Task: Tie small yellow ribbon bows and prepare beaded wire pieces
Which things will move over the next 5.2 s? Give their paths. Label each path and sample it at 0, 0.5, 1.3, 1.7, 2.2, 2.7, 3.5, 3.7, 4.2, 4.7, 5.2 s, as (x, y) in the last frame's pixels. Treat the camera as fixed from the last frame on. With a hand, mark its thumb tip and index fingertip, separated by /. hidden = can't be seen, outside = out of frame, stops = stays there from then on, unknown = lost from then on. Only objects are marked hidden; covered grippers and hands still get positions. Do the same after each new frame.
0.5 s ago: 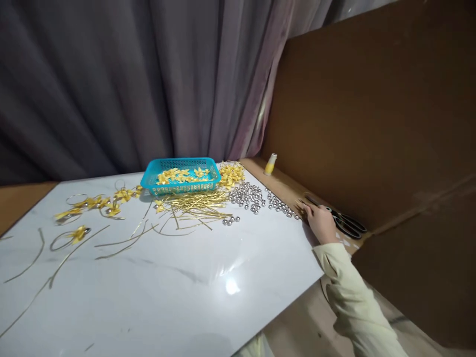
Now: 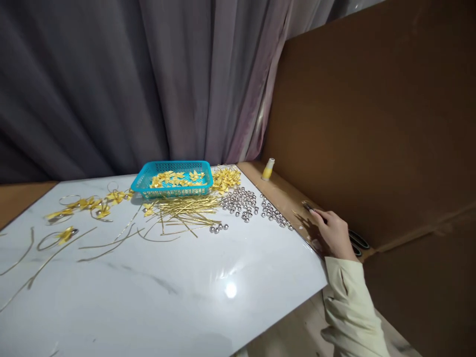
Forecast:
spool of yellow thread: (269, 170) (269, 170) (269, 171) (273, 164) (232, 189) (132, 249) (117, 256) stops
right hand: (309, 215)/(311, 211) (318, 225)/(316, 230) (311, 215)/(305, 212) (295, 205)/(296, 204) (316, 184)/(319, 194) (217, 238)/(231, 244) (231, 255)/(228, 251) (227, 259)/(229, 258) (222, 255)/(229, 258) (217, 249)/(217, 245) (225, 239)/(223, 224)

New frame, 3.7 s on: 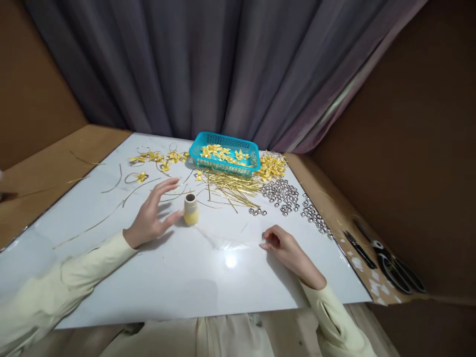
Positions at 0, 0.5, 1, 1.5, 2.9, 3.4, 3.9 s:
spool of yellow thread: (191, 209) (191, 209) (191, 209) (191, 209) (175, 209) (135, 196) (129, 207)
thin yellow thread strand: hidden hidden hidden (249, 224) (340, 241) (345, 241) (351, 234)
left hand: (181, 212)/(183, 190) (255, 272)/(261, 246) (248, 253)/(242, 261) (226, 228)/(221, 241) (162, 182)/(177, 178) (147, 173)/(151, 171) (147, 183)/(151, 183)
right hand: (263, 243)/(265, 242) (270, 240)/(275, 245) (277, 235)/(272, 230) (299, 231)/(294, 216) (367, 233)/(383, 231) (360, 231)/(372, 225) (355, 232)/(362, 229)

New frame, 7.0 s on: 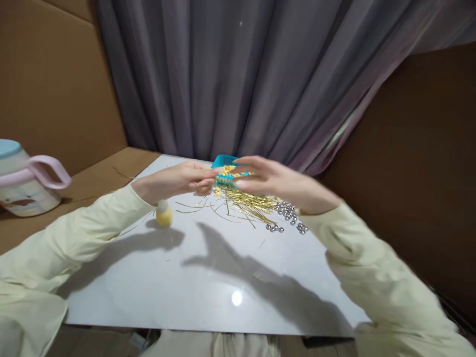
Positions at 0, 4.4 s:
left hand: (227, 173)/(196, 184) (313, 289)/(307, 287)
right hand: (222, 189)/(217, 172) (318, 293)/(322, 311)

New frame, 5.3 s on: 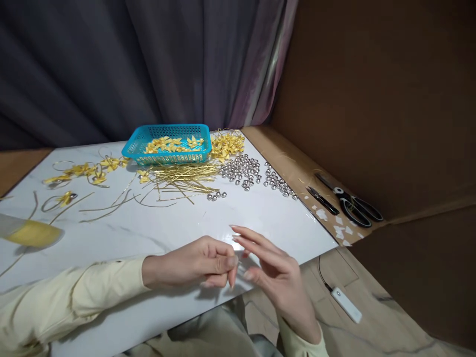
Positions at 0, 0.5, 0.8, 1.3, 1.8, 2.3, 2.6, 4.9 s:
thin yellow thread strand: (238, 258) hidden hidden hidden (242, 239) (240, 264) (240, 264) hidden
left hand: (242, 259)/(229, 286) (248, 250)/(231, 277) (245, 245)/(233, 275) (244, 247)/(238, 268) (238, 243)/(240, 263) (240, 264)/(231, 281) (242, 262)/(236, 281) unknown
right hand: (245, 270)/(236, 241) (241, 252)/(227, 249) (240, 240)/(233, 242) (240, 231)/(241, 246) (256, 226)/(252, 238) (242, 261)/(243, 275) (244, 262)/(249, 285) unknown

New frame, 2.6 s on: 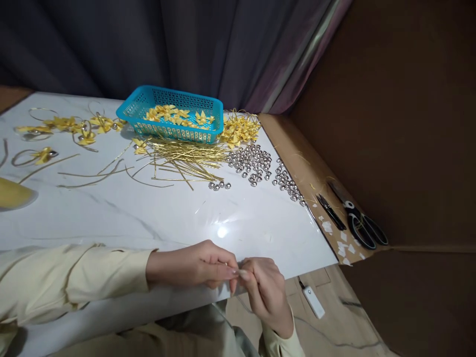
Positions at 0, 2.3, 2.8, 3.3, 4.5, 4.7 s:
thin yellow thread strand: (238, 271) hidden hidden hidden (30, 311) (34, 302)

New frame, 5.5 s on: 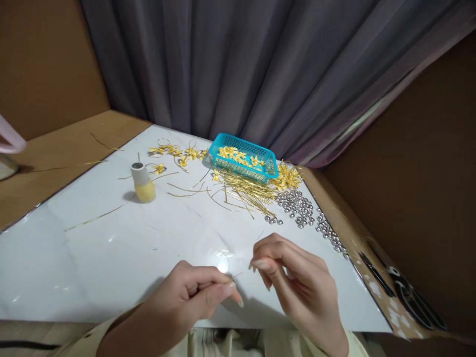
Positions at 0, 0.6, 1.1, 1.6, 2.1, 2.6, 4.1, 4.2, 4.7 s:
thin yellow thread strand: (242, 273) (231, 283) (242, 275) (231, 295) (233, 299) (238, 300) (240, 303) (240, 301) (241, 311)
left hand: (232, 286)/(236, 310) (233, 288)/(231, 316) (232, 288)/(235, 311) (218, 298)/(208, 329) (219, 294)/(219, 326) (222, 297)/(223, 333) (213, 304)/(220, 330) (217, 300)/(224, 324) (233, 304)/(230, 338)
right hand: (260, 258)/(254, 272) (245, 276)/(241, 297) (255, 265)/(252, 276) (235, 305)/(243, 313) (229, 290)/(261, 317) (223, 340)/(241, 299) (267, 295)/(258, 305) (270, 287)/(247, 267) (251, 307)/(237, 306)

